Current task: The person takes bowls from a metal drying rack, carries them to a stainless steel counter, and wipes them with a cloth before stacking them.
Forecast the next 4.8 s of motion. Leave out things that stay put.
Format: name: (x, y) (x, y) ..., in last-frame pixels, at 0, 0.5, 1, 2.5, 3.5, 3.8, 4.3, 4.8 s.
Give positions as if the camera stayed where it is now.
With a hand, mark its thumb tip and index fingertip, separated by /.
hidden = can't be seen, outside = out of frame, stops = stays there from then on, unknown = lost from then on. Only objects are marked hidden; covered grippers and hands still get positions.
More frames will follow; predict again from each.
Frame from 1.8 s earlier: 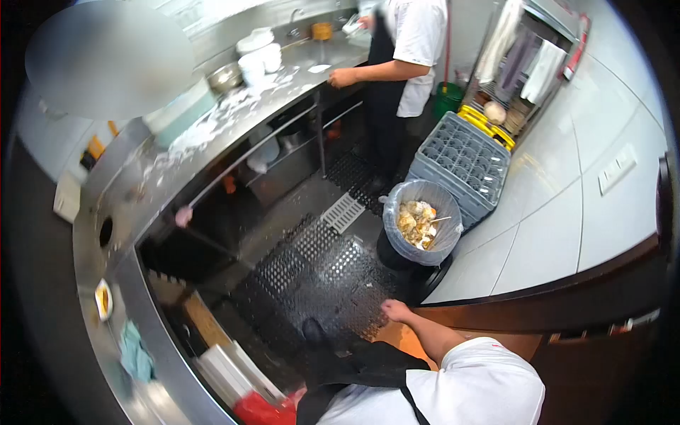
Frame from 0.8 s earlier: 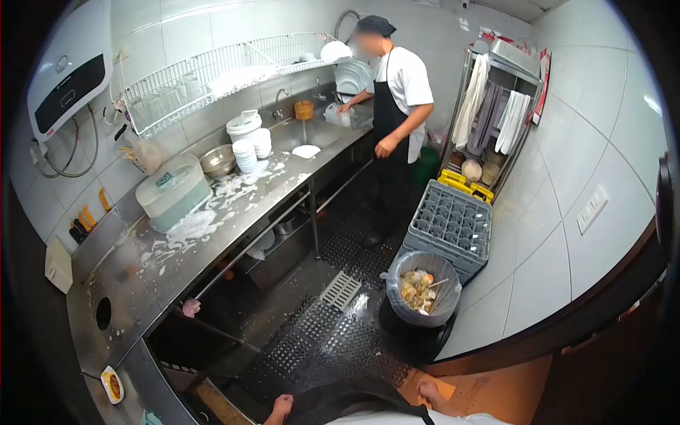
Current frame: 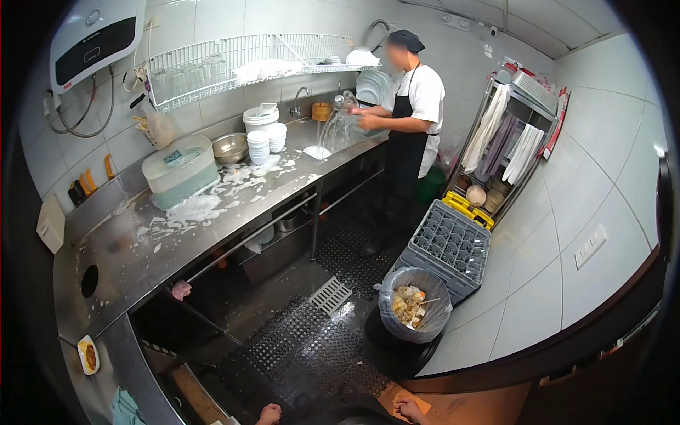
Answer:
left hand: (280, 405)/(279, 407) (284, 413)/(282, 414) (302, 404)/(301, 404) (263, 403)/(264, 406) (278, 330)/(279, 332) (285, 299)/(286, 299) (346, 259)/(342, 259) (402, 240)/(400, 241)
right hand: (397, 402)/(394, 401) (400, 411)/(398, 410) (402, 424)/(401, 423) (379, 414)/(379, 411) (393, 363)/(389, 360) (381, 359)/(379, 355) (382, 340)/(382, 337) (401, 320)/(401, 322)

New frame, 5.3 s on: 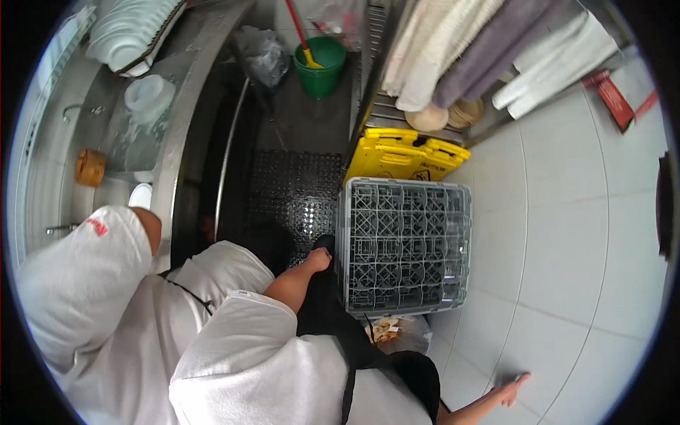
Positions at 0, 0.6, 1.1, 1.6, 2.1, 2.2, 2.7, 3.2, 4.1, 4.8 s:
stack of small white bowls: hidden hidden hidden (480, 8) (480, 8) (480, 8) (480, 8) outside (523, 12) (523, 3)
left hand: (332, 256)/(328, 255) (306, 224)/(301, 220) (276, 213)/(276, 213) (272, 137)/(270, 139) (305, 97)/(304, 101) (305, 90)/(302, 93) outside outside (523, 22)/(527, 17) (530, 35)/(531, 24)
right hand: (530, 374)/(507, 404) (528, 371)/(504, 404) (555, 295)/(558, 297) (320, 67)/(312, 79) (340, 27)/(320, 39) (339, 21)/(321, 32) outside outside (522, 26)/(546, 47) (533, 30)/(552, 49)

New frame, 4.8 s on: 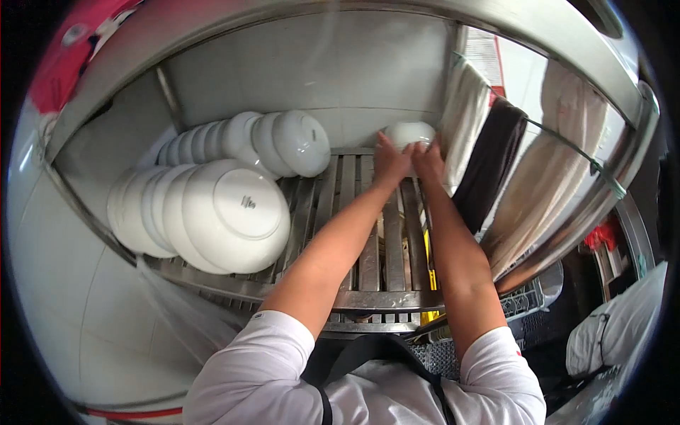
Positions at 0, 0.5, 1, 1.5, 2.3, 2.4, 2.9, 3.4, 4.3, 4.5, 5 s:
stack of small white bowls: (409, 137) (410, 156) stops
white bowl: (303, 142) (302, 141) (319, 137) (388, 224) (430, 254) (433, 250) (433, 208) (421, 224) (422, 235) (421, 236) (430, 236)
white bowl: (268, 143) (268, 143) (268, 143) (268, 143) (287, 142) (291, 142) (369, 216) (398, 273) stops
shallow white plate: (240, 136) (240, 136) (240, 136) (240, 136) (240, 136) (240, 136) (240, 136) (240, 136) (268, 141) (283, 139) (336, 179)
left hand: (409, 145)/(377, 131) (312, 152)/(292, 174) (334, 160)/(314, 155) (369, 266)/(368, 249) (304, 145)/(281, 155) (309, 148)/(286, 153) (369, 251)/(372, 235) (372, 261)/(375, 253) (262, 128)/(247, 120) (286, 127)/(270, 116) (349, 190)/(352, 180)
right hand: (417, 143)/(437, 134) (411, 115)/(430, 103) (402, 142)/(423, 121) (401, 267)/(402, 253) (418, 301)/(428, 299) (421, 296)/(433, 291) (425, 265)/(443, 252) (414, 271)/(423, 266) (413, 292)/(424, 279) (412, 291)/(424, 279) (416, 287)/(429, 278)

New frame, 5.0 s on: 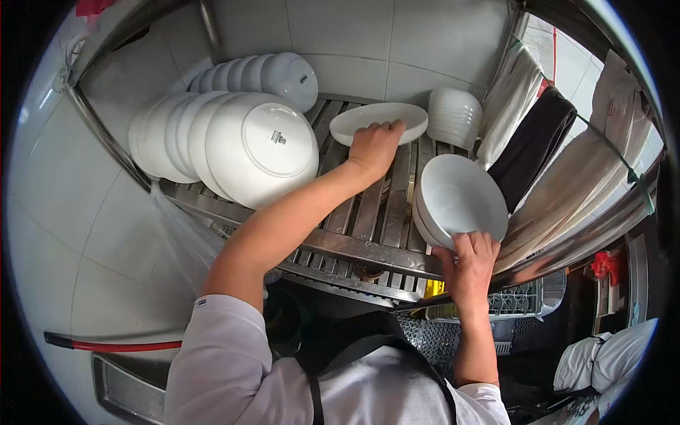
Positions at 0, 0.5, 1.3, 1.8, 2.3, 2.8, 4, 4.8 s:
shallow white plate: (378, 123) (385, 146) (404, 173) stops
white bowl: (290, 82) (290, 82) (311, 75) (394, 70) (395, 137) (393, 139) (390, 167) (390, 167)
white bowl: (255, 73) (255, 73) (255, 73) (255, 73) (255, 73) (255, 73) (289, 77) (389, 128)
left hand: (388, 139)/(393, 130) (390, 186)/(387, 156) (315, 68)/(295, 50) (375, 93)/(370, 68) (382, 164)/(391, 148) (396, 175)/(394, 165) (297, 69)/(284, 60) (385, 167)/(383, 153)

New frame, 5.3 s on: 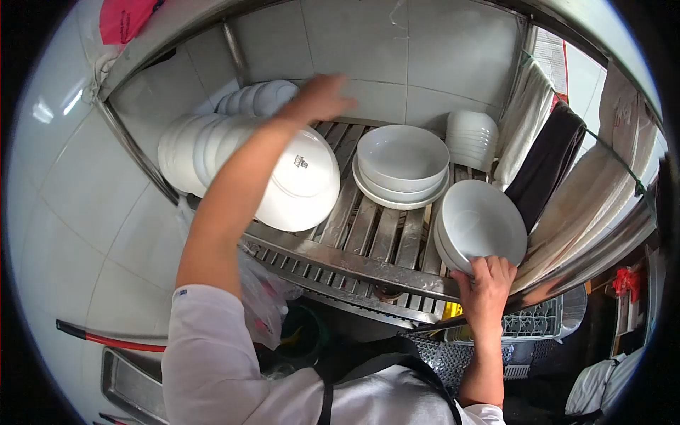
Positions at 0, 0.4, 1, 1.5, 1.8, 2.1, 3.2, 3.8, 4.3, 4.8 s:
white bowl: (483, 224) (489, 220) (487, 217) (491, 218) (487, 219) (486, 223) (484, 227) (458, 124) (408, 117) (405, 119)
white bowl: (443, 250) (443, 250) (443, 250) (443, 250) (443, 250) (443, 250) (460, 268) (447, 183) (410, 151) (405, 153)
white bowl: (402, 157) (402, 157) (402, 157) (402, 157) (402, 157) (402, 157) (402, 157) (402, 157) (402, 157) (403, 183)
white bowl: (275, 98) (286, 102) (288, 101) (322, 83) (371, 79) (405, 137) (407, 148) (407, 148) (407, 148) (403, 169)
left hand: (354, 107)/(342, 84) (287, 93)/(270, 93) (284, 100)/(269, 85) (315, 97)/(309, 74) (349, 96)/(352, 76) (385, 164)/(392, 148) (452, 223)/(438, 197) (423, 109)/(400, 71) (372, 97)/(362, 99) (342, 105)/(365, 107)
right hand: (458, 275)/(472, 267) (459, 276)/(475, 270) (459, 275)/(474, 268) (458, 276)/(475, 266) (458, 275)/(474, 267) (459, 275)/(473, 267) (519, 251)/(528, 237) (518, 150)/(520, 120) (454, 111)/(443, 110) (461, 107)/(440, 111)

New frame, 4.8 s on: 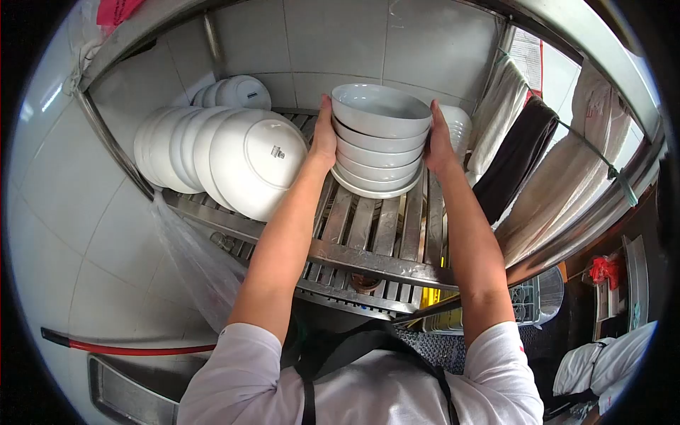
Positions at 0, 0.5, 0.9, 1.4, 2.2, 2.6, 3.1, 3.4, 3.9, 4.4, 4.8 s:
white bowl: (381, 110) (393, 128) (404, 151) (407, 159) stops
white bowl: (380, 143) (389, 169) (396, 200) (395, 209) (394, 193) (371, 189) stops
shallow white plate: (377, 192) (382, 217) (389, 243) (385, 253) (368, 224) stops
white bowl: (377, 184) (383, 209) (389, 235) (387, 245) (380, 221) (351, 226) (351, 226) (351, 226) (351, 226) (351, 226) (359, 216)
white bowl: (378, 172) (385, 198) (392, 227) (389, 237) (385, 215) (350, 219) (350, 219) (350, 219) (350, 219) (350, 219) (358, 210)
white bowl: (379, 158) (386, 185) (393, 216) (391, 226) (386, 205) (357, 207) (357, 207) (357, 207) (357, 207) (357, 207) (362, 201)
left hand: (320, 96)/(342, 99) (327, 123)/(345, 121) (330, 159)/(352, 159) (332, 172)/(356, 170) (341, 199)/(319, 165) (210, 208)/(204, 198) (213, 193)/(217, 181) (212, 190)/(221, 179) (212, 190)/(218, 182) (249, 225)/(239, 208) (261, 195)/(260, 181)
right hand: (436, 100)/(415, 104) (454, 125)/(425, 124) (474, 177)/(446, 173) (469, 188)/(445, 173) (479, 207)/(470, 189) (269, 258)/(284, 219) (243, 218)/(239, 169) (247, 213)/(241, 168) (248, 212)/(245, 168) (255, 225)/(259, 182) (374, 205)/(399, 173)

